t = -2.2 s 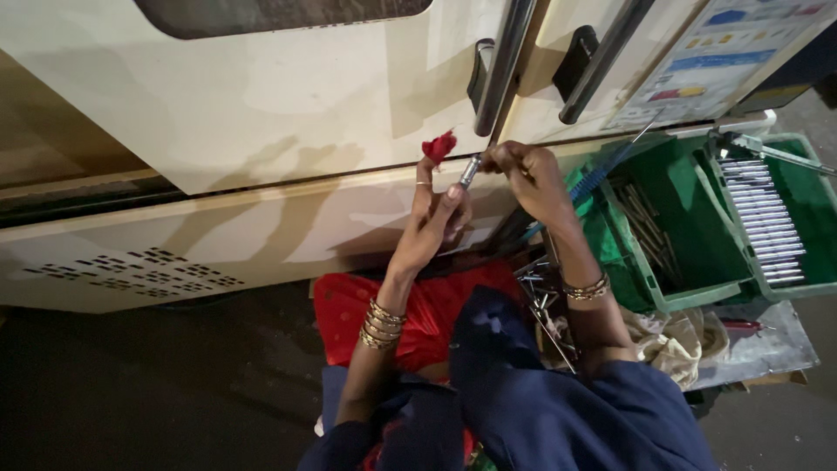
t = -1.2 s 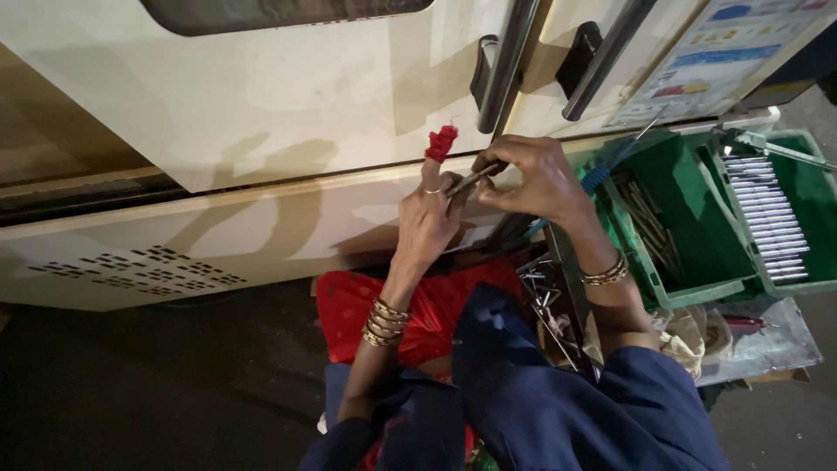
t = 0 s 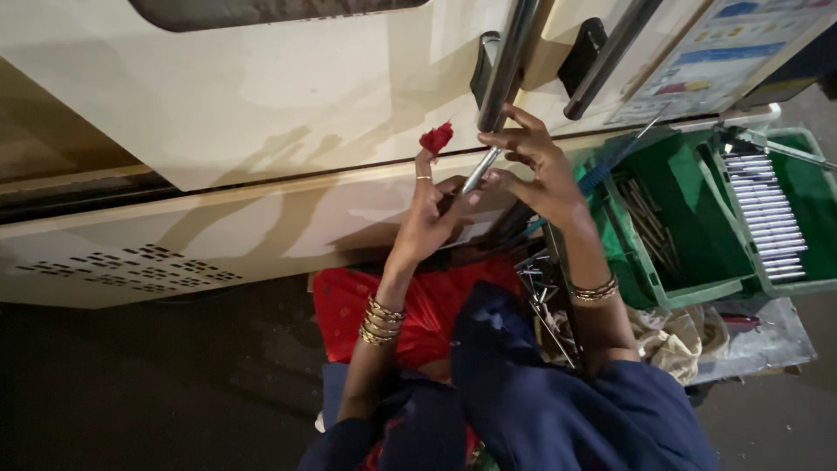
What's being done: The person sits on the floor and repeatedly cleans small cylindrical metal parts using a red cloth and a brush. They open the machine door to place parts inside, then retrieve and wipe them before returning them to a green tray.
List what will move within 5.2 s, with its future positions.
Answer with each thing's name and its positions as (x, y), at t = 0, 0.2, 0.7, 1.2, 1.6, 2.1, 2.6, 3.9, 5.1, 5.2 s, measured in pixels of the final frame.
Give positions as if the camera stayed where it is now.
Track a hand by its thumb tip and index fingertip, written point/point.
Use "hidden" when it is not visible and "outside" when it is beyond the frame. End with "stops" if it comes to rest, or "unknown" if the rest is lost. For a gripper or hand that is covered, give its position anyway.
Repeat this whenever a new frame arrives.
small shiny metal tube: (480, 170) (481, 173) (491, 159) (489, 160) (487, 166) (495, 154) (491, 148) (440, 169) (441, 169) (448, 175)
left hand: (474, 197)/(432, 143) (474, 194)/(433, 144) (467, 189)/(437, 157) (471, 186)/(439, 151) (472, 189)/(436, 157) (468, 184)/(437, 145) (468, 184)/(430, 147) (451, 165)/(423, 112) (454, 167)/(436, 128) (452, 168)/(437, 125)
right hand: (488, 178)/(485, 139) (485, 171)/(483, 160) (496, 154)/(495, 145) (493, 151)/(500, 156) (497, 153)/(502, 151) (506, 144)/(507, 138) (483, 173)/(475, 159) (459, 190)/(457, 169) (467, 171)/(474, 157) (473, 160)/(477, 150)

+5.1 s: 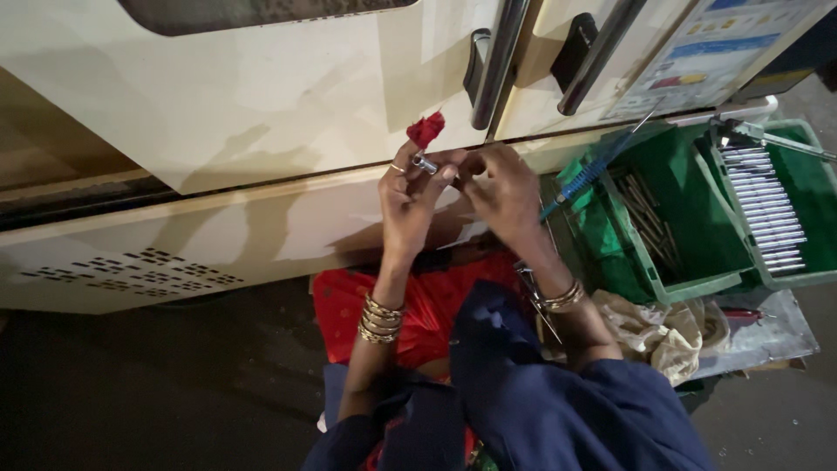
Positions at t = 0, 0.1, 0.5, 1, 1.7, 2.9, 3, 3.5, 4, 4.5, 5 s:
small shiny metal tube: (438, 171) (445, 178) (439, 175) (445, 179) (437, 167) (446, 168) (449, 172) (490, 191) (489, 204) (495, 202) (530, 197)
crumpled beige rag: (657, 334) (657, 334) (657, 334) (657, 334) (657, 334) (657, 334) (657, 334) (657, 334) (657, 334) (657, 334) (625, 328)
left hand: (451, 169)/(432, 131) (449, 170)/(434, 128) (441, 167)/(422, 117) (456, 180)/(434, 126) (436, 170)/(398, 121) (452, 169)/(467, 158) (448, 167)/(465, 162) (486, 202)/(470, 160) (492, 214)/(484, 205) (505, 206)/(509, 204) (520, 193)/(562, 179)
right hand: (465, 173)/(471, 160) (471, 162)/(475, 152) (465, 183)/(458, 172) (464, 189)/(453, 174) (455, 189)/(454, 177) (461, 202)/(450, 198) (463, 206)/(452, 208) (487, 192)/(479, 189) (504, 190)/(496, 183) (791, 308)/(814, 306) (645, 314)/(648, 306)

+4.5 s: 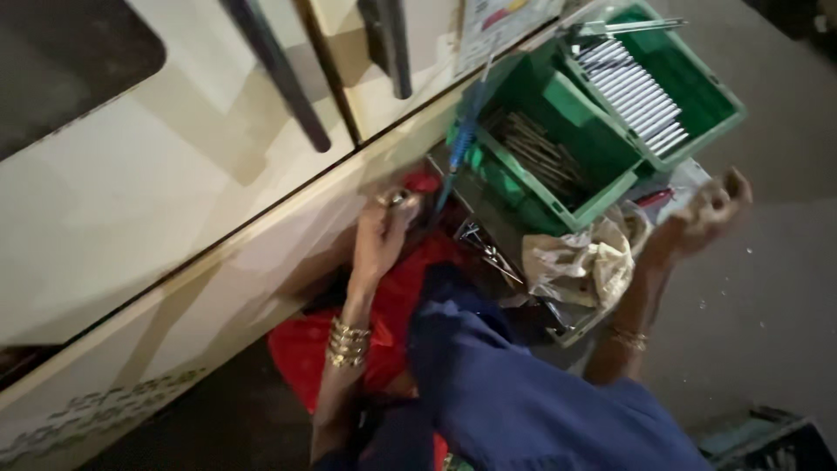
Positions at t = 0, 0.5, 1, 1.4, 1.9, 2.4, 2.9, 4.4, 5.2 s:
small shiny metal tube: (396, 203) (410, 194) (355, 175) (326, 227) (183, 301) (124, 386) (162, 345) (355, 216) (421, 207)
blue air blow gun: (466, 133) (466, 133) (466, 133) (468, 106) (310, 290) (198, 385) (202, 367) (478, 113) (478, 113)
digital caliper: (617, 27) (617, 27) (617, 27) (617, 27) (617, 27) (617, 27) (617, 27) (617, 27) (622, 44)
left hand: (407, 203)/(410, 199) (401, 192)/(428, 167) (377, 171)/(389, 146) (295, 215)/(314, 212) (155, 304)/(163, 306) (98, 398)/(107, 395) (136, 345)/(145, 347) (356, 213)/(374, 214) (432, 207)/(441, 205)
right hand: (701, 188)/(721, 178) (593, 238)/(593, 229) (613, 180)/(648, 162) (450, 110)/(489, 88) (349, 282)/(337, 249) (244, 375)/(239, 347) (238, 363)/(244, 335) (569, 68)/(591, 30) (586, 45)/(611, 36)

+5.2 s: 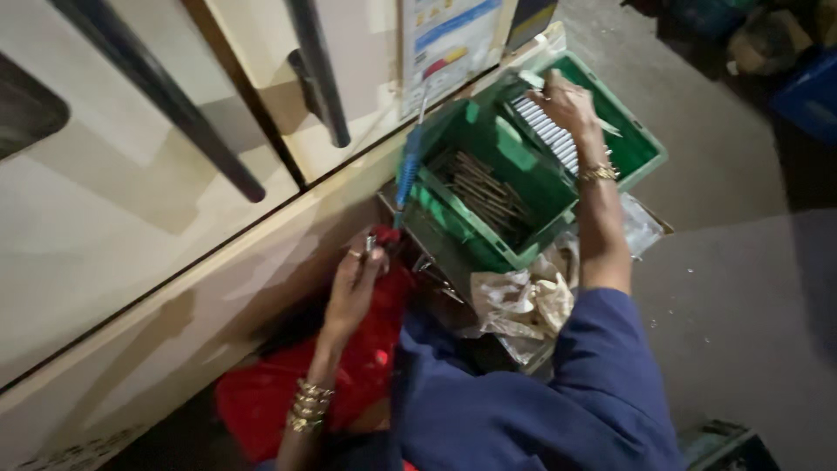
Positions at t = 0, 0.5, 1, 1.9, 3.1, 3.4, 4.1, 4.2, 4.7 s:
small shiny metal tube: (366, 253) (432, 246) (417, 245) (407, 249) (402, 248) (402, 251) (390, 268) (389, 268) (383, 256)
digital caliper: (556, 97) (500, 217) (487, 230) (462, 228) (454, 233) (456, 232) (447, 250) (446, 249) (438, 227)
left hand: (377, 253)/(387, 250) (417, 240)/(424, 257) (412, 247)/(427, 239) (390, 245)/(399, 260) (397, 251)/(399, 259) (396, 251)/(405, 250) (386, 273)/(400, 255) (384, 273)/(399, 255) (406, 259)/(393, 230)
right hand: (528, 93)/(550, 85) (494, 232)/(510, 198) (477, 252)/(496, 214) (458, 254)/(469, 207) (466, 258)/(459, 208) (471, 260)/(463, 209) (464, 275)/(454, 221) (464, 275)/(454, 222) (449, 254)/(447, 206)

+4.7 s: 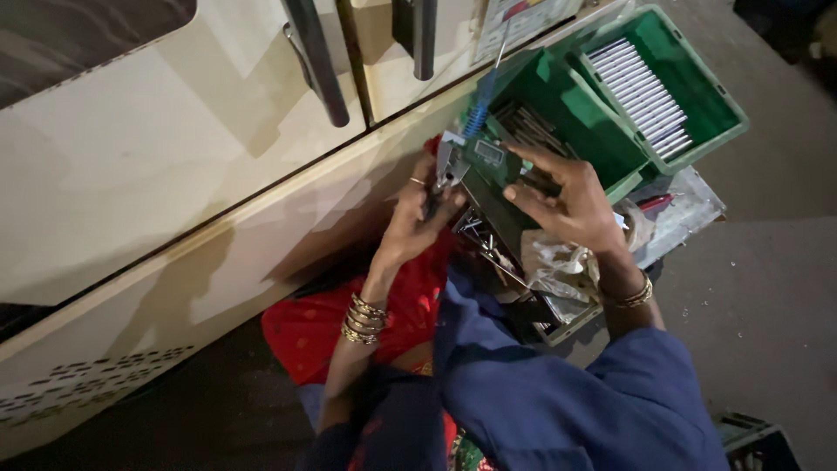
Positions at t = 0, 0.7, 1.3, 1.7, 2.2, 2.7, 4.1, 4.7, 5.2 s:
small shiny metal tube: (437, 196) (431, 196) (442, 173) (432, 178) (430, 181) (422, 213) (420, 208) (478, 204) (648, 158)
digital caliper: (505, 162) (512, 147) (482, 177) (480, 172) (480, 167) (476, 178) (629, 62) (620, 53) (620, 53)
left hand: (460, 200)/(449, 171) (439, 210)/(442, 193) (406, 179)/(415, 160) (405, 175)/(413, 151) (407, 177)/(416, 150) (400, 196)/(405, 154) (429, 216)/(432, 208) (471, 220)/(450, 183) (296, 83)/(235, 69)
right hand: (510, 193)/(512, 147) (502, 170)/(517, 140) (480, 200)/(488, 161) (484, 202)/(485, 158) (489, 196)/(486, 150) (488, 212)/(482, 157) (594, 70)/(601, 47) (490, 223)/(478, 205) (664, 137)/(675, 143)

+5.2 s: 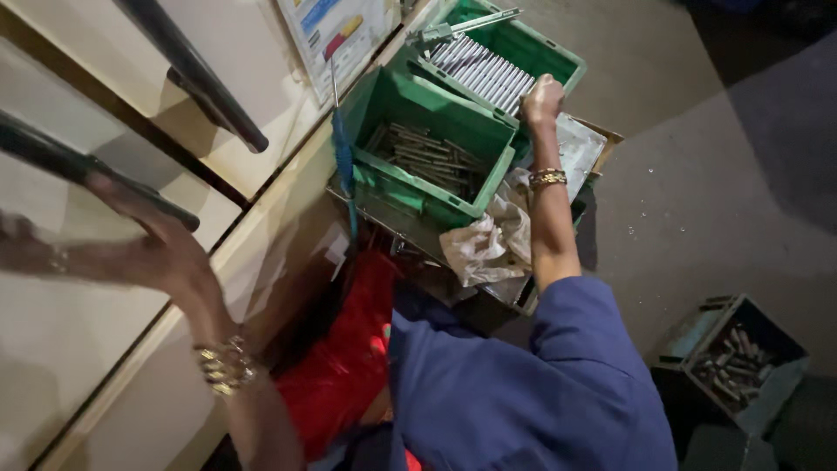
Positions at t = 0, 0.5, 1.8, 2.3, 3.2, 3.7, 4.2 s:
cream sliding machine door with window: (72, 275) (40, 255) hidden outside outside outside outside
left hand: (117, 192)/(39, 208) (55, 62)/outside unknown
right hand: (530, 75)/(542, 76) (477, 66)/(500, 44) (361, 117)/(358, 96) outside outside outside unknown

